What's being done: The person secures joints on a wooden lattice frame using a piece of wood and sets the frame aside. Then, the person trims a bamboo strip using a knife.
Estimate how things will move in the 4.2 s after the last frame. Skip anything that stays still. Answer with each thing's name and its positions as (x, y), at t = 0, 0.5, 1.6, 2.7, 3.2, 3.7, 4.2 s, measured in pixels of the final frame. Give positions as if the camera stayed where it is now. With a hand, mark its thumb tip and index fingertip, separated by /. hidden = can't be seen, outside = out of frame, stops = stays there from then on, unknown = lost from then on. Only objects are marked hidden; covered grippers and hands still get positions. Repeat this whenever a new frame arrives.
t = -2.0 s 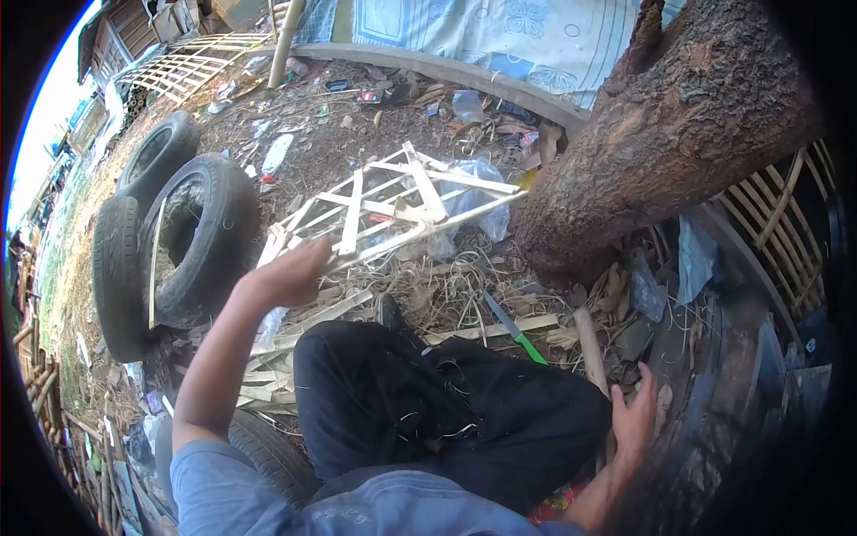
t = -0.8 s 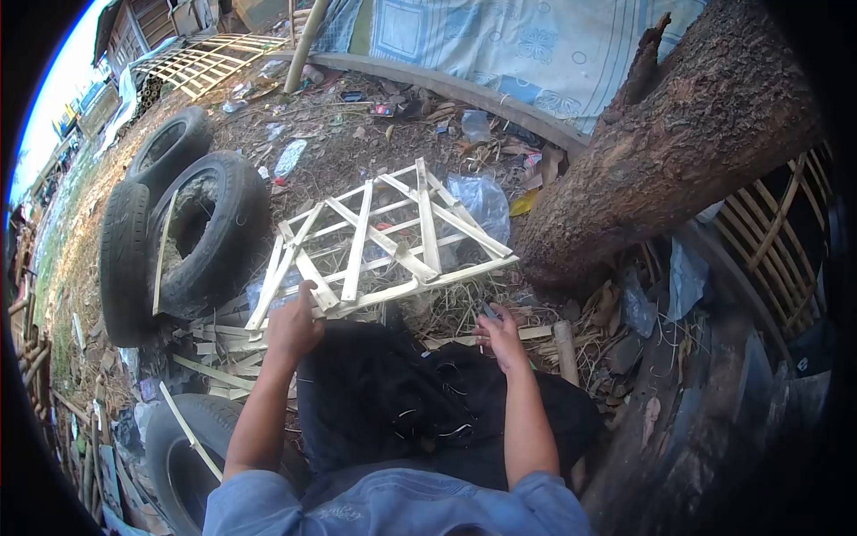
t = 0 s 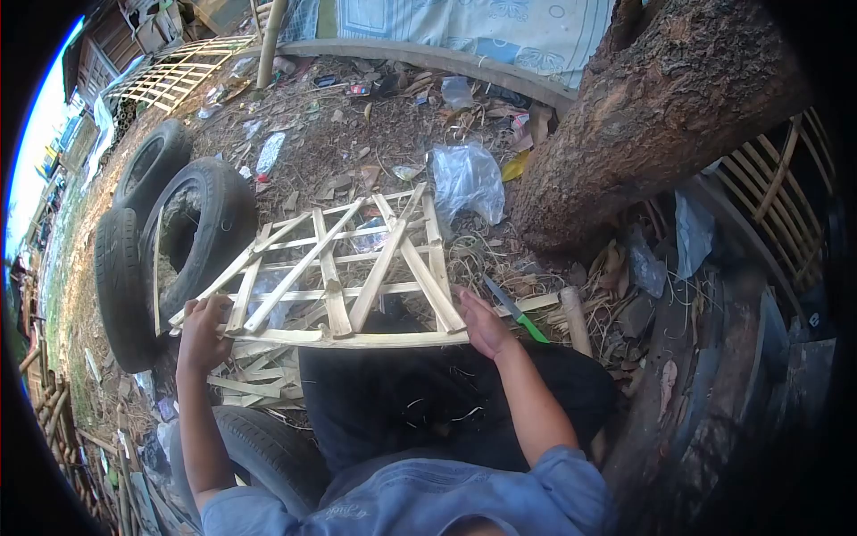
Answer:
bamboo lattice frame: (337, 271) (345, 276) (286, 243) (275, 366) (289, 373) (274, 377) (269, 387)
left hand: (224, 334)/(226, 304) (319, 401)/(315, 341) (138, 269)/(136, 256) (134, 393)/(120, 366) (197, 410)/(171, 365) (350, 401)/(332, 371) (347, 429)/(329, 398)
right hand: (462, 291)/(446, 286) (448, 310)/(436, 293) (474, 257)/(453, 268) (410, 310)/(390, 312) (380, 328)/(371, 314) (378, 346)/(362, 323) (370, 419)/(351, 369)

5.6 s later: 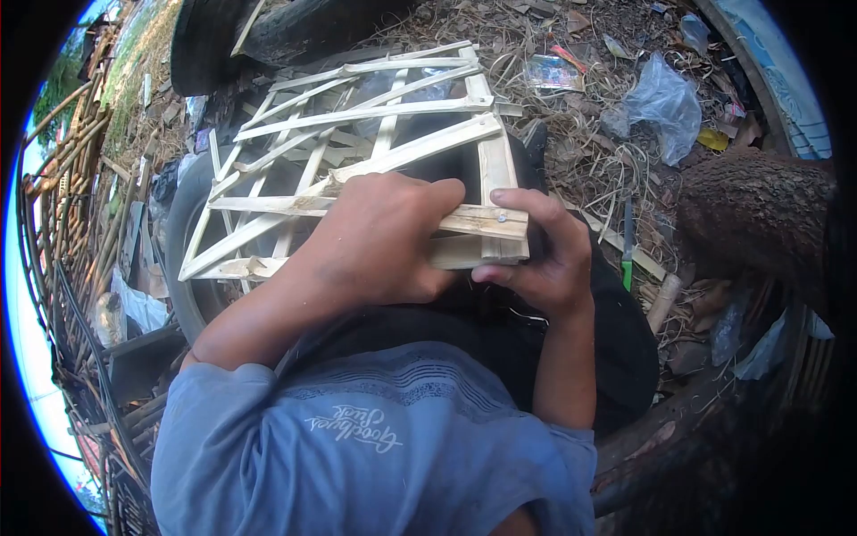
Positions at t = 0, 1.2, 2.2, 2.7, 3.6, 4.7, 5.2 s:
bamboo lattice frame: (362, 154) (328, 163) (332, 157) (323, 149) (193, 11) (610, 27) (610, 33)
small grey stone: (615, 123) (615, 123) (615, 123) (615, 123) hidden hidden (626, 142)
left hand: (450, 263)/(438, 225) (449, 273)/(448, 226) (445, 263)/(439, 226) (420, 254)/(424, 202) (304, 514)/(191, 477) (602, 112)/(612, 105) (593, 122)/(597, 103)
right hand: (466, 283)/(496, 198) (442, 282)/(481, 213) (446, 281)/(491, 214) (472, 240)/(542, 152) unknown

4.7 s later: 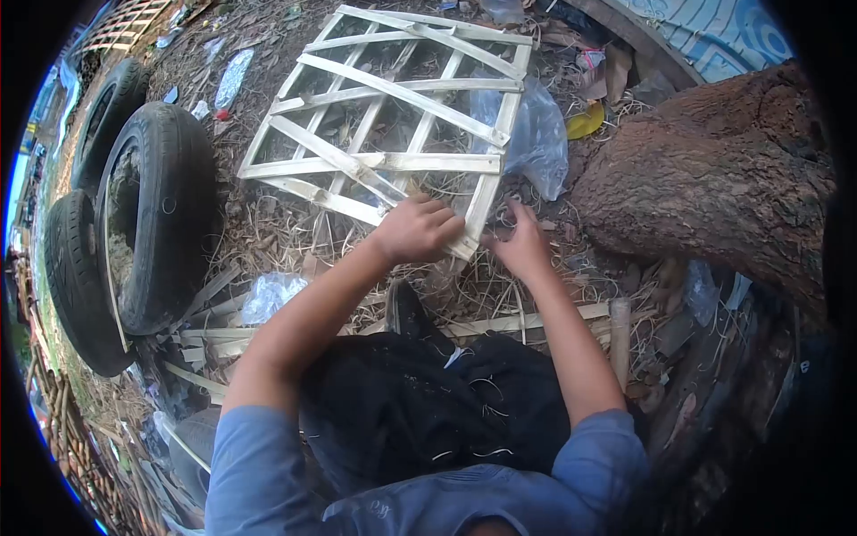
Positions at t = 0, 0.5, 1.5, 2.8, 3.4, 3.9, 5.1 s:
bamboo lattice frame: (395, 118) (404, 113) (413, 127) (394, 136) (388, 140) (394, 143) (399, 144)
thick bamboo tube: (620, 343) (620, 343) (620, 343) (584, 286) (532, 281) (525, 280) (518, 291)
small grey stone: hidden (493, 221) (479, 246) stops
left hand: (446, 237)/(451, 226) (446, 240)/(437, 214) (433, 243)/(446, 222) (427, 227)/(431, 219) (434, 234)/(435, 221) stops
right hand: (485, 239)/(503, 204) (471, 239)/(490, 209) (496, 285)/(515, 244) (613, 356)/(624, 320) (567, 336)/(575, 300) (566, 334)/(569, 301) (566, 340)/(570, 309)

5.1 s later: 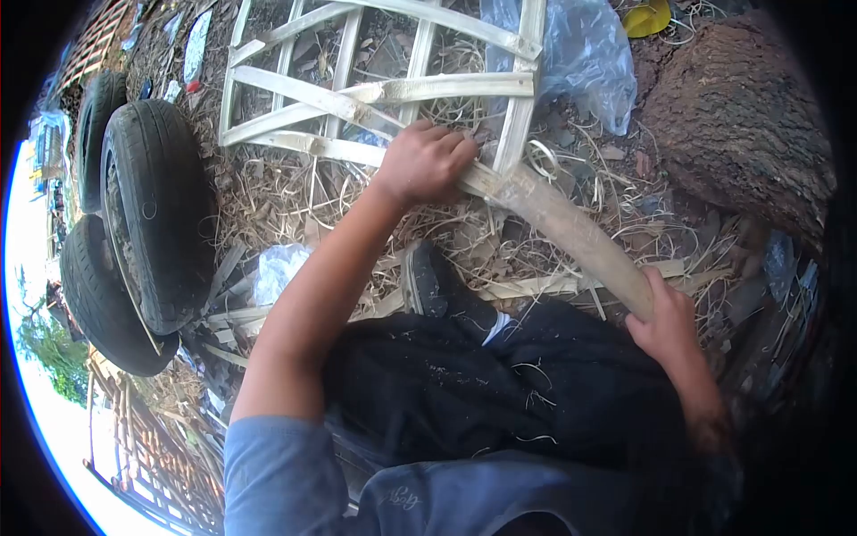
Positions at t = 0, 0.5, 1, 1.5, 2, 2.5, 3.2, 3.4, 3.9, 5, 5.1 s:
bamboo lattice frame: (386, 60) (381, 60) (383, 62) (385, 60) (358, 42) (381, 64) (380, 64) (375, 63) (261, 45) (303, 38) (288, 43)
thick bamboo tube: (576, 241) (657, 229) (575, 232) (565, 246) (581, 241) (581, 231) (559, 261) (639, 202) (725, 188) (697, 303) (692, 292)
left hand: (465, 172)/(461, 160) (461, 169)/(461, 156) (462, 177)/(460, 157) (455, 173)/(462, 147) (458, 168)/(453, 149) (465, 180)/(458, 157) (460, 170)/(455, 151) (460, 175)/(450, 157) (420, 141)/(402, 100) (477, 203)/(479, 125) (447, 209)/(449, 118)
right hand: (634, 318)/(643, 278) (640, 309)/(662, 269) (633, 311)/(645, 268) (631, 317)/(640, 269) (632, 314)/(643, 268) (633, 318)/(655, 274) (626, 324)/(627, 280) (644, 316)/(662, 268) (681, 330)/(716, 284) (681, 391)/(699, 365) (674, 383)/(695, 352)

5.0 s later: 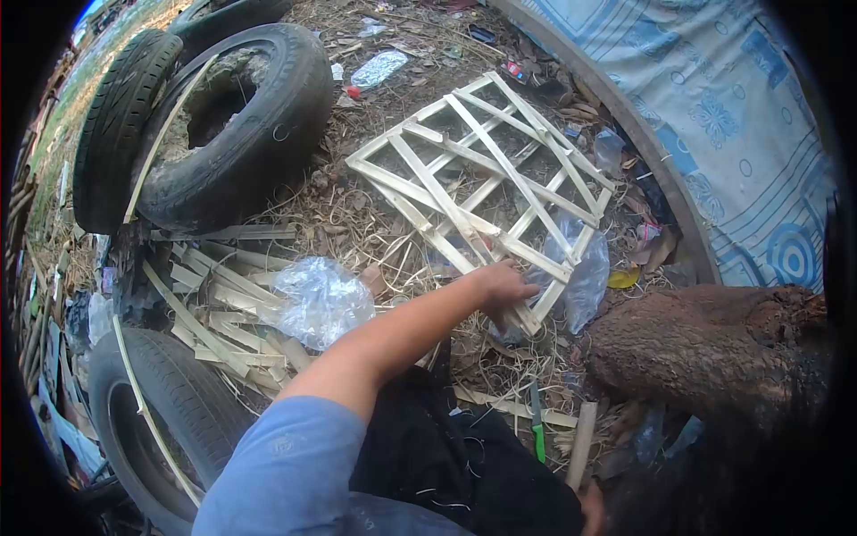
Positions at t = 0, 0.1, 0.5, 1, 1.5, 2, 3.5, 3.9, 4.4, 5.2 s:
bamboo lattice frame: (489, 181) (488, 179) (483, 177) (470, 174) (484, 184) (518, 218) (439, 485) (428, 495) (413, 473) (391, 468)
left hand: (503, 327)/(527, 291) (495, 321)/(522, 280) (381, 156)/(369, 132) (401, 161)/(384, 158) (411, 205)/(401, 203) (424, 244)/(419, 238) outside outside/(403, 535) outside/(401, 532) outside/(387, 527)
right hand: (566, 492)/(581, 478) (568, 475)/(585, 458) (462, 270)/(474, 250) (420, 186)/(432, 171) (438, 234)/(453, 216) (456, 270)/(472, 249) (445, 530)/(453, 504) (446, 530)/(445, 520) (402, 510)/(388, 503) (371, 497)/(365, 488)

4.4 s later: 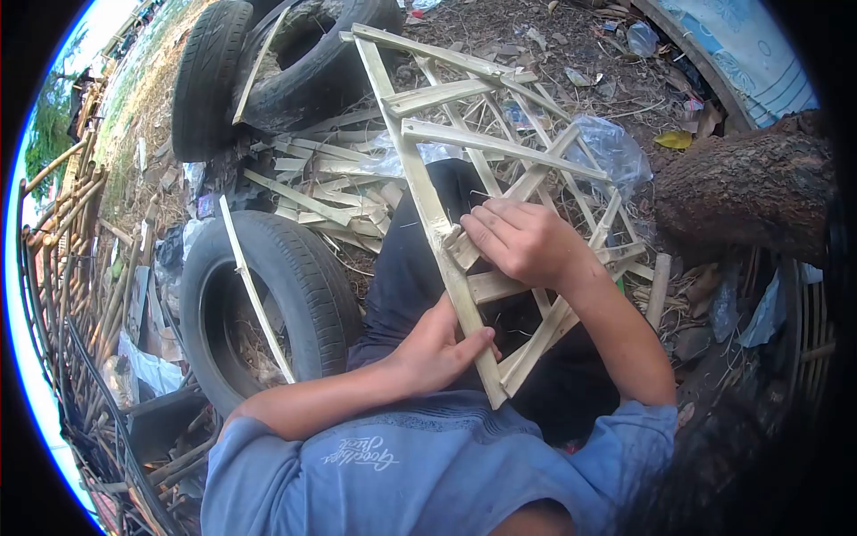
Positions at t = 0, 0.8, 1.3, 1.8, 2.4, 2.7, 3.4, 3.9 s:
bamboo lattice frame: (495, 181) (477, 192) (484, 196) (497, 187) (511, 207) (515, 210) stops
left hand: (488, 327)/(487, 294) (467, 322)/(473, 293) (421, 242)/(399, 217) (487, 275)/(468, 245) (464, 263)/(468, 248) (493, 253)/(457, 241) (440, 286)/(442, 234) (448, 294)/(445, 238)
right hand: (488, 238)/(475, 219) (460, 235)/(455, 225) (458, 240)/(460, 234) (505, 263)/(504, 245) (499, 293)/(502, 270) (492, 285)/(505, 258) (495, 294)/(513, 266) (496, 295)/(516, 266)

